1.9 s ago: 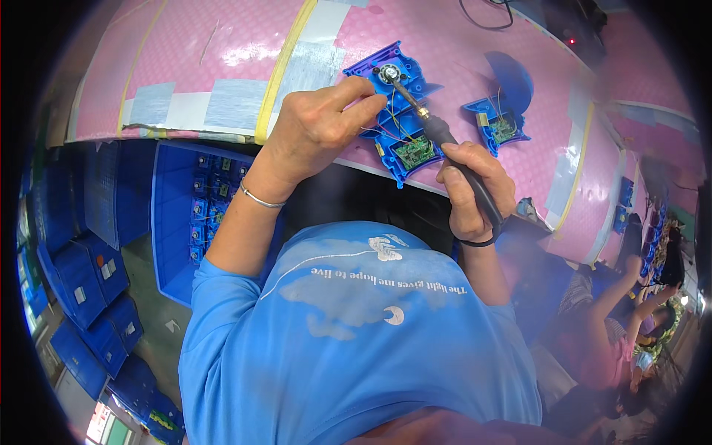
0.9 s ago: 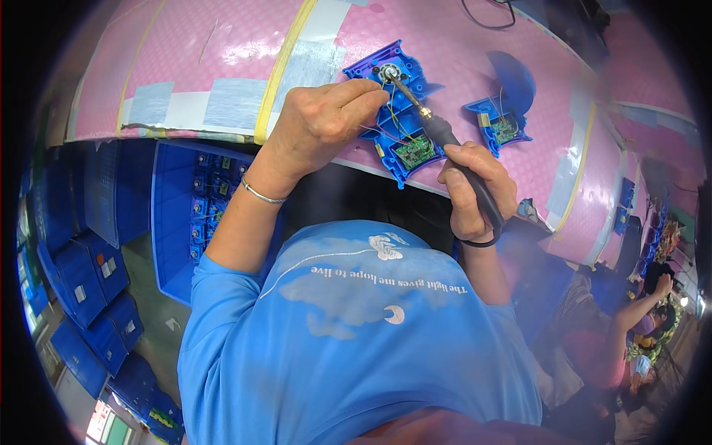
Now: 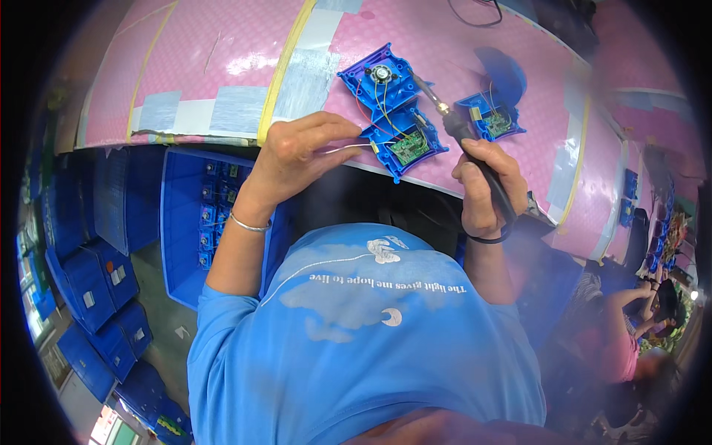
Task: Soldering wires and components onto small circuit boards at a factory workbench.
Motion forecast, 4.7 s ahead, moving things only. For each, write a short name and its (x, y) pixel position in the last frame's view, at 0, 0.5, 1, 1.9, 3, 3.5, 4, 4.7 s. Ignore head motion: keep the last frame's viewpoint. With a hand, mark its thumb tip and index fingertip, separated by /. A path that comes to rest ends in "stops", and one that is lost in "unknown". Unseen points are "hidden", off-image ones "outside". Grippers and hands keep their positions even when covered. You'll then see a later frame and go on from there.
black soldering iron: (462, 135) (519, 158) (457, 128) (494, 141) (549, 142) (536, 123) (513, 125) (485, 153)
thin solder wire: (347, 147) (341, 87) (394, 173) (456, 160) (520, 162) (437, 147) (359, 141) (382, 135)
blue toy casing with circuit board and speaker: (393, 112) (347, 84) (247, 55) stops
blue toy casing with circuit board and speaker: (497, 100) (497, 100) (497, 100) (497, 100) (497, 100) (493, 100) (439, 99) (418, 128)
left hand: (351, 151)/(361, 128) (308, 86)/(328, 77) (377, 171)/(381, 166) outside (485, 179)/(497, 159) (486, 82)/(522, 92) (419, 93)/(436, 75) (400, 142)/(401, 127)
right hand: (471, 168)/(470, 139) (515, 190)/(521, 167) (432, 168)/(444, 146) (474, 181)/(478, 162) (527, 174)/(536, 160) (467, 139)/(532, 115) (441, 153)/(507, 118) (407, 198)/(471, 148)

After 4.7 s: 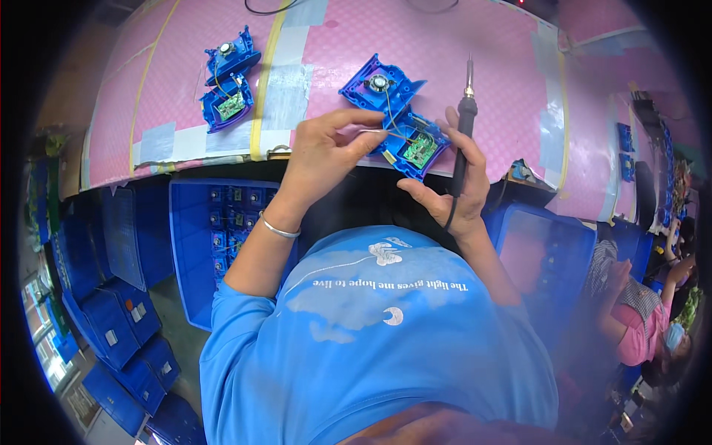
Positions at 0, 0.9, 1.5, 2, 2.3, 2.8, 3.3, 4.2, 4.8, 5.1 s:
black soldering iron: (465, 128) (444, 133) (426, 140) (424, 139) (422, 137) (421, 137) (419, 139) (412, 135) (417, 133) (418, 135)
thin solder wire: (365, 131) (340, 101) (342, 120) (341, 120) (342, 120) (347, 118) (332, 121) (339, 116) (345, 157) (350, 151)
left hand: (383, 134)/(382, 120) (338, 105)/(332, 105) (339, 135)/(332, 144) (342, 133)/(333, 145) (342, 133)/(335, 143) (347, 132)/(340, 140) (330, 132)/(324, 140) (339, 127)/(331, 136) (354, 151)/(346, 137) (352, 143)/(354, 130)
right hand: (400, 186)/(450, 126) (440, 166)/(437, 149) (437, 176)/(428, 158) (434, 172)/(423, 156) (427, 172)/(424, 159) (430, 170)/(422, 155) (433, 171)/(420, 147) (424, 165)/(411, 144) (430, 165)/(416, 143) (433, 167)/(418, 145)

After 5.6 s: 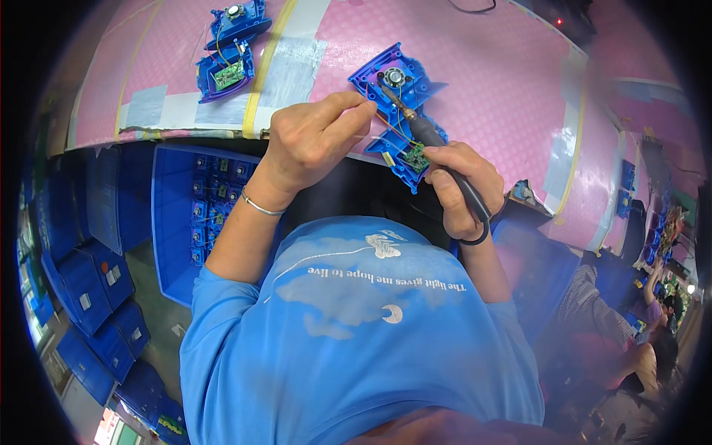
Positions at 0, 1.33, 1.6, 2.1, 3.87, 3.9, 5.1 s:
thin solder wire: (362, 136) (359, 127) (359, 128) (359, 127) (377, 132) stops
left hand: (361, 120)/(369, 108) (357, 116)/(365, 101) (357, 115)/(364, 101) (356, 116)/(364, 101) (378, 115)/(390, 101) stops

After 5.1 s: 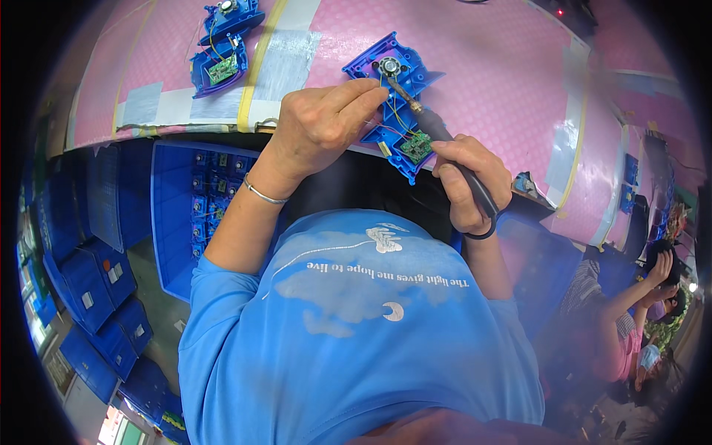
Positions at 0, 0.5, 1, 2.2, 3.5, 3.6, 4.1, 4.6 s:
black soldering iron: (436, 129) (441, 131) (443, 130) (496, 154) (414, 73) (397, 58) (342, 39) (351, 54)
blue toy casing with circuit board and speaker: (397, 108) (397, 108) (397, 108) (345, 65) (204, 42) stops
blue toy casing with circuit board and speaker: (630, 184) (630, 184) (630, 184) (630, 184) (630, 184) (630, 184) (627, 170) (590, 125)
left hand: (371, 107)/(385, 93) (372, 104)/(386, 91) (373, 104)/(386, 90) (312, 55)/(332, 51) (384, 114)/(383, 88) (396, 107)/(395, 79) (346, 74)/(341, 57) (347, 90)/(349, 69)
right hand: (448, 170)/(439, 140) (451, 174)/(445, 143) (454, 173)/(448, 142) (494, 185)/(496, 161) (406, 138)/(439, 103) (492, 120)/(514, 91) (620, 181)/(626, 171) (587, 143)/(588, 137)

